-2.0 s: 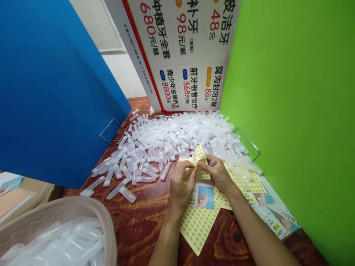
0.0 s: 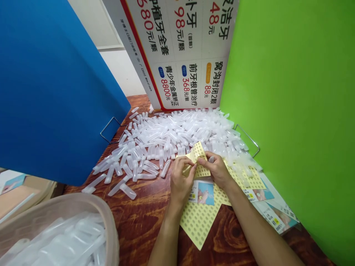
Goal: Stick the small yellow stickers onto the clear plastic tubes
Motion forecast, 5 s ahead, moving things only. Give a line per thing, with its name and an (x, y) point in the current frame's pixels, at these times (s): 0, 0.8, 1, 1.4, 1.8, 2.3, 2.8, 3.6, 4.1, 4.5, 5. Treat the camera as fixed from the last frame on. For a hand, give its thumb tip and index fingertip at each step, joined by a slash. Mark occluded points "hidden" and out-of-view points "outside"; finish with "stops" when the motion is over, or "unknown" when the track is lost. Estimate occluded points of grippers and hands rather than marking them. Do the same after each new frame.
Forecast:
yellow sticker sheet: (197, 157) (196, 165) (187, 171) stops
clear plastic tube: (211, 159) (220, 153) (210, 155) (205, 162) (203, 161) (206, 164) (206, 165) (207, 161) (207, 160) (204, 159) (202, 157)
left hand: (194, 165)/(194, 165) (195, 163)/(193, 165) (198, 165)/(195, 166) (201, 167)/(198, 169) (200, 166)/(197, 166) (197, 164)/(195, 165) (205, 168)/(202, 168) (203, 166)/(199, 167) (202, 165)/(201, 167) (198, 163)/(198, 165) (195, 163)/(196, 164)
right hand: (198, 160)/(197, 158) (225, 140)/(218, 146) (216, 142)/(209, 148) (201, 153)/(201, 152) (201, 155)/(201, 151) (203, 150)/(201, 151) (205, 150)/(204, 149) (207, 153)/(211, 145) (206, 151)/(210, 146) (208, 148)/(206, 147) (206, 149)/(205, 150)

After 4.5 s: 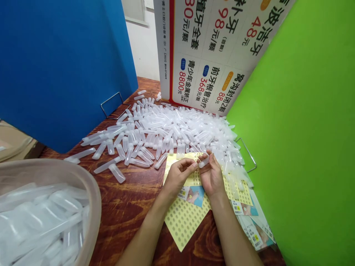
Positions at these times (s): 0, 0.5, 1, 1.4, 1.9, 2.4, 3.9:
left hand: (199, 164)/(198, 166) (196, 163)/(195, 164) (194, 161)/(194, 162) (195, 161)/(193, 162) (196, 161)/(194, 162) (196, 161)/(193, 163) (194, 159)/(194, 155)
right hand: (211, 153)/(208, 151) (210, 153)/(207, 153) (202, 158)/(203, 152) stops

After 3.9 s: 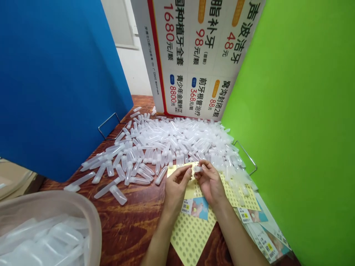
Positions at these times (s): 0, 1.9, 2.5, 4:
yellow sticker sheet: (187, 180) (187, 180) (187, 180) (184, 169)
clear plastic tube: hidden hidden (205, 167) (203, 174)
left hand: (192, 170)/(192, 166) (197, 182)/(198, 176) (201, 196)/(200, 178) (186, 172)/(188, 167)
right hand: (201, 165)/(202, 162) (183, 162)/(184, 156) (203, 165)/(203, 161) (195, 173)/(195, 167)

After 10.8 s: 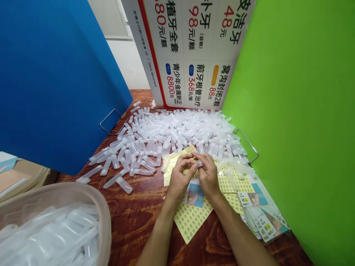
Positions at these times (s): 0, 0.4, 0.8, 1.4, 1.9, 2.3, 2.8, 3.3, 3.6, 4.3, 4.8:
right hand: (200, 166)/(191, 153) (200, 166)/(191, 154) (200, 167)/(191, 154) (200, 167)/(191, 154) (201, 167)/(191, 155) (202, 169)/(194, 158) (202, 170)/(194, 158) (201, 169)/(194, 158) (201, 169)/(194, 159) (201, 168)/(194, 160) (200, 168)/(194, 161)

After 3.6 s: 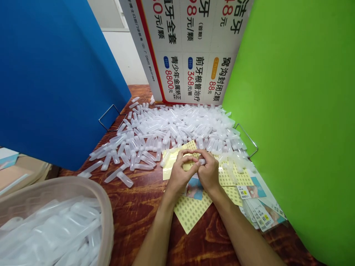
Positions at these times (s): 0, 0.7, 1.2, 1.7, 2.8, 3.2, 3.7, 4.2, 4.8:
clear plastic tube: hidden hidden hidden hidden hidden hidden (197, 151) (199, 157) (213, 155)
right hand: (201, 164)/(193, 153) (200, 163)/(193, 154) (200, 162)/(193, 156) (200, 163)/(192, 155) (147, 174)/(139, 172) (204, 157)/(203, 155) (200, 154)/(196, 150) (200, 158)/(198, 153) (201, 154)/(201, 148)

